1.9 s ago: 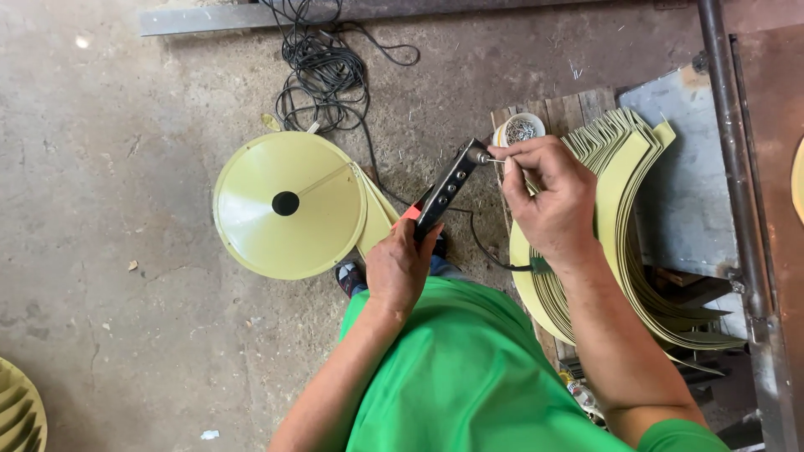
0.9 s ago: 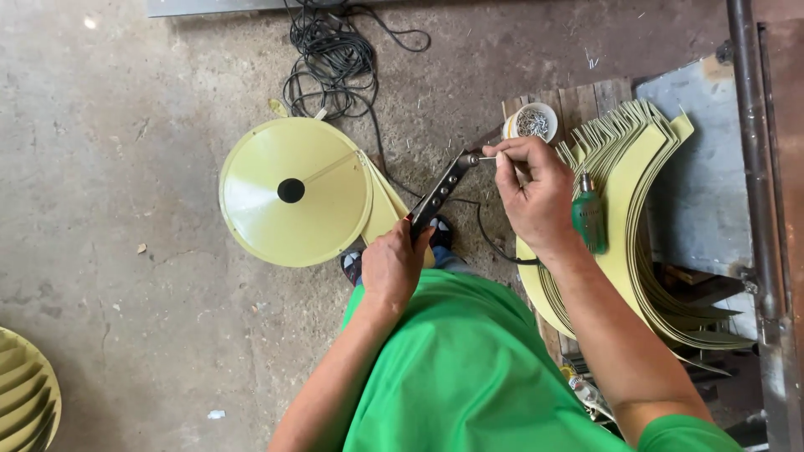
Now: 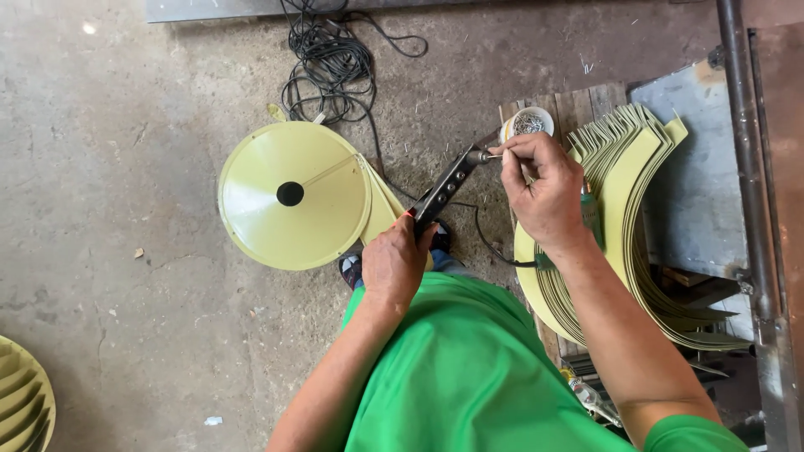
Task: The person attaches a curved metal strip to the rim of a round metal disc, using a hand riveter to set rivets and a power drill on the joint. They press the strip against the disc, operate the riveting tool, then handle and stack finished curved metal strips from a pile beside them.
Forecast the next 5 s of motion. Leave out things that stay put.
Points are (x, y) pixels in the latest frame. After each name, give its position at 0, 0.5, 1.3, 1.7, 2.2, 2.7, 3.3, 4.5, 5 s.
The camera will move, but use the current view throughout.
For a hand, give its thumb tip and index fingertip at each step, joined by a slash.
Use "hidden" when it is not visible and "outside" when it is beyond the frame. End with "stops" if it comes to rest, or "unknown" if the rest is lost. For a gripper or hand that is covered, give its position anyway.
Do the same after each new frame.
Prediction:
hand riveter with orange grips: (441, 195) (440, 194) (438, 171) (455, 150) (503, 112) (528, 144) stops
curved yellow metal strip: (617, 207) (617, 207) (617, 207) (617, 207) (617, 207) (617, 207) (617, 207) (615, 235) (620, 155)
left hand: (435, 226)/(412, 232) (433, 228)/(408, 237) (423, 211)/(402, 222) (447, 191)/(423, 217) (487, 145)/(464, 166) (511, 183)/(499, 170) (397, 254)/(389, 256) (561, 231)/(552, 223) (641, 215)/(645, 204)
right hand: (505, 152)/(512, 153) (490, 161)/(496, 160) (488, 140)/(495, 137) (447, 185)/(447, 179) (481, 160)/(476, 158) (514, 150)/(535, 163) (588, 173)/(593, 174) (636, 261)/(639, 257) (714, 237)/(719, 233)

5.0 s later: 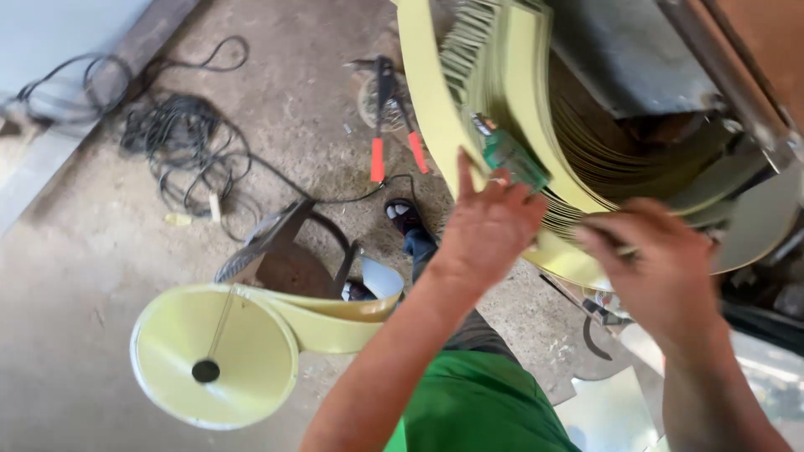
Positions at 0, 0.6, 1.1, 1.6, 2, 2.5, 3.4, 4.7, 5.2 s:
yellow metal disc with attached blades: (214, 358) (214, 358) (214, 358) (214, 358) (200, 360) (180, 374) (176, 364) (116, 398) (116, 398)
curved yellow metal strip: (459, 169) (552, 268) (374, 280) (350, 312) (308, 331) (318, 333) (270, 241) (233, 260) (153, 275)
left hand: (521, 228)/(520, 206) (460, 378)/(449, 366) (438, 410)/(437, 395) (289, 387)/(297, 369) (258, 389)/(269, 366) (248, 377)/(259, 399) (224, 272)/(222, 287) (204, 271)/(220, 284) (128, 304)/(134, 293)

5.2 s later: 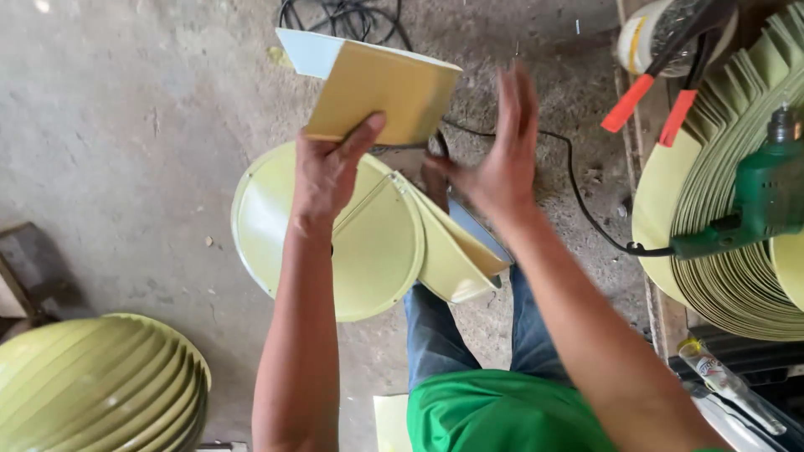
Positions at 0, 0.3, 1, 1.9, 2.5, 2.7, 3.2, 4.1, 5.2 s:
yellow metal disc with attached blades: (337, 236) (337, 236) (337, 227) (367, 278) (343, 248) (342, 250) (327, 247) (342, 247) (381, 221)
curved yellow metal strip: (381, 94) (502, 71) (474, 255) (464, 248) (472, 247) (472, 248) (471, 244) (467, 243) (696, 254)
left hand: (373, 117)/(376, 106) (290, 238)/(267, 239) (270, 269)/(296, 269) (335, 347)/(358, 332) (298, 312)/(315, 293) (309, 327)/(326, 304) (309, 257)/(288, 259) (427, 210)/(411, 187) (680, 245)/(670, 221)
right hand: (426, 156)/(484, 88) (510, 115)/(519, 97) (444, 212)/(469, 209) (422, 202)/(444, 199) (432, 197)/(454, 201) (431, 198)/(450, 194) (430, 196)/(447, 191) (421, 190)/(441, 195) (562, 354)/(612, 376)

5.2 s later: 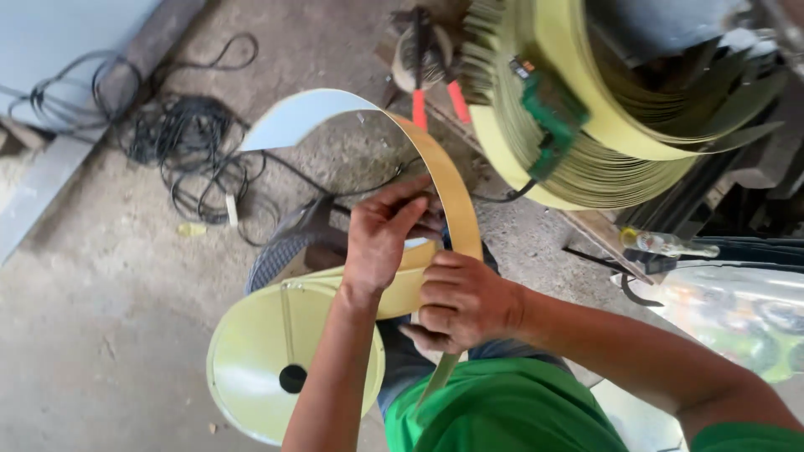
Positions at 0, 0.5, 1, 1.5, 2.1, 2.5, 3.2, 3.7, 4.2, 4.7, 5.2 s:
yellow metal disc with attached blades: (289, 364) (289, 364) (289, 364) (289, 364) (289, 364) (289, 364) (289, 364) (289, 364) (289, 364) (318, 357) (275, 392)
curved yellow metal strip: (455, 201) (682, 128) (562, 153) (567, 128) (622, 107) stops
flat dark metal file: hidden hidden hidden hidden hidden hidden hidden (711, 166) (690, 228) (402, 227) (388, 245)
left hand: (427, 204)/(438, 188) (498, 210)/(489, 217) (556, 150)/(545, 145) (578, 142)/(559, 154) (490, 239)/(482, 243) (462, 282)/(454, 288) (530, 274)/(516, 276) (522, 291)/(510, 294) (472, 269)/(475, 279) (400, 303)/(410, 283) (382, 326)/(391, 300)
right hand: (407, 322)/(444, 317) (675, 238)/(688, 239) (762, 171)/(724, 182) (665, 188)/(610, 197) (662, 207)/(655, 209) (673, 201)/(669, 203) (647, 188)/(641, 187) (713, 178)/(701, 179) (714, 233)/(701, 226) (436, 235)/(441, 223) (417, 243)/(422, 233)

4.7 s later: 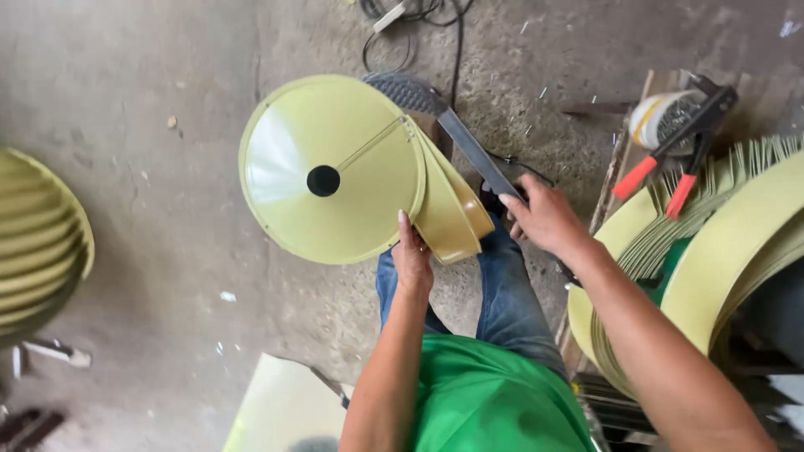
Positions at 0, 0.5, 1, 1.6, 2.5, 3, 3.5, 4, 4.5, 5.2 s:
yellow metal disc with attached blades: (330, 173) (264, 157) (265, 148) (261, 148) (415, 197) (410, 199) (395, 172) (422, 199) (307, 216) (262, 196)
flat dark metal file: (484, 163) (450, 165) (449, 166) (444, 160) (696, 298) (672, 426) hidden hidden hidden hidden
left hand: (401, 217)/(417, 213) (368, 217)/(390, 208) (378, 212)/(401, 209) (382, 210)/(410, 217) (402, 232)/(412, 221) (373, 196)/(388, 188) (351, 193)/(354, 173) (383, 239)/(392, 223) (389, 242)/(404, 234) (376, 239)/(400, 248)
right hand: (503, 200)/(513, 197) (476, 190)/(486, 187) (466, 187)/(478, 187) (462, 179)/(476, 189) (676, 318)/(652, 323) (650, 426)/(645, 418) (652, 385)/(646, 382) (675, 336)/(671, 327) (413, 220)/(427, 206) (418, 196)/(431, 196)

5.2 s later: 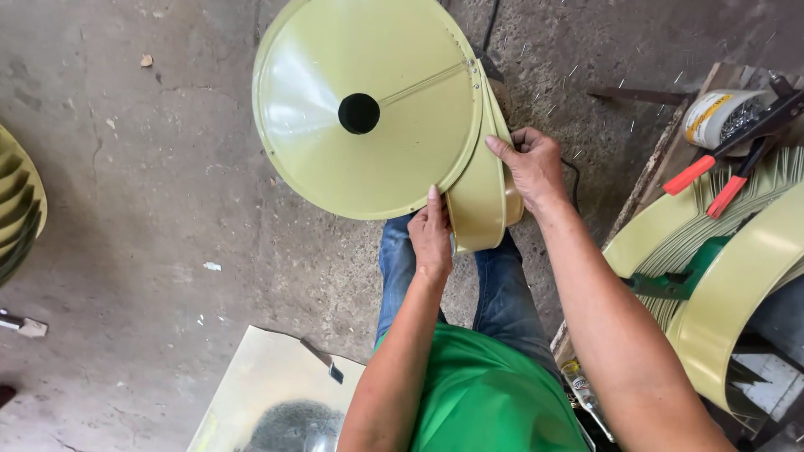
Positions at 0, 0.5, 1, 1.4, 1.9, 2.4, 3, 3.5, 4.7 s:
yellow metal disc with attached blades: (364, 108) (410, 102) (438, 103) (447, 107) (512, 134) (620, 191) (620, 191) (620, 191) (386, 91)
curved yellow metal strip: (729, 282) (729, 282) (729, 282) (729, 282) (729, 282) (762, 267) (713, 208) (762, 355) (524, 208)
left hand: (432, 191)/(455, 203) (432, 186)/(439, 199) (430, 191)/(445, 210) (425, 198)/(432, 205) (419, 208)/(422, 208) (426, 215)/(423, 220) (726, 345)/(772, 320) (668, 392)/(662, 392) (414, 183)/(423, 179)
right hand: (491, 142)/(502, 145) (498, 167)/(502, 171) (503, 158)/(502, 165) (512, 164)/(517, 169) (531, 197)/(548, 186) (762, 270)/(801, 282) (711, 332)/(719, 326) outside (541, 220)/(538, 216)

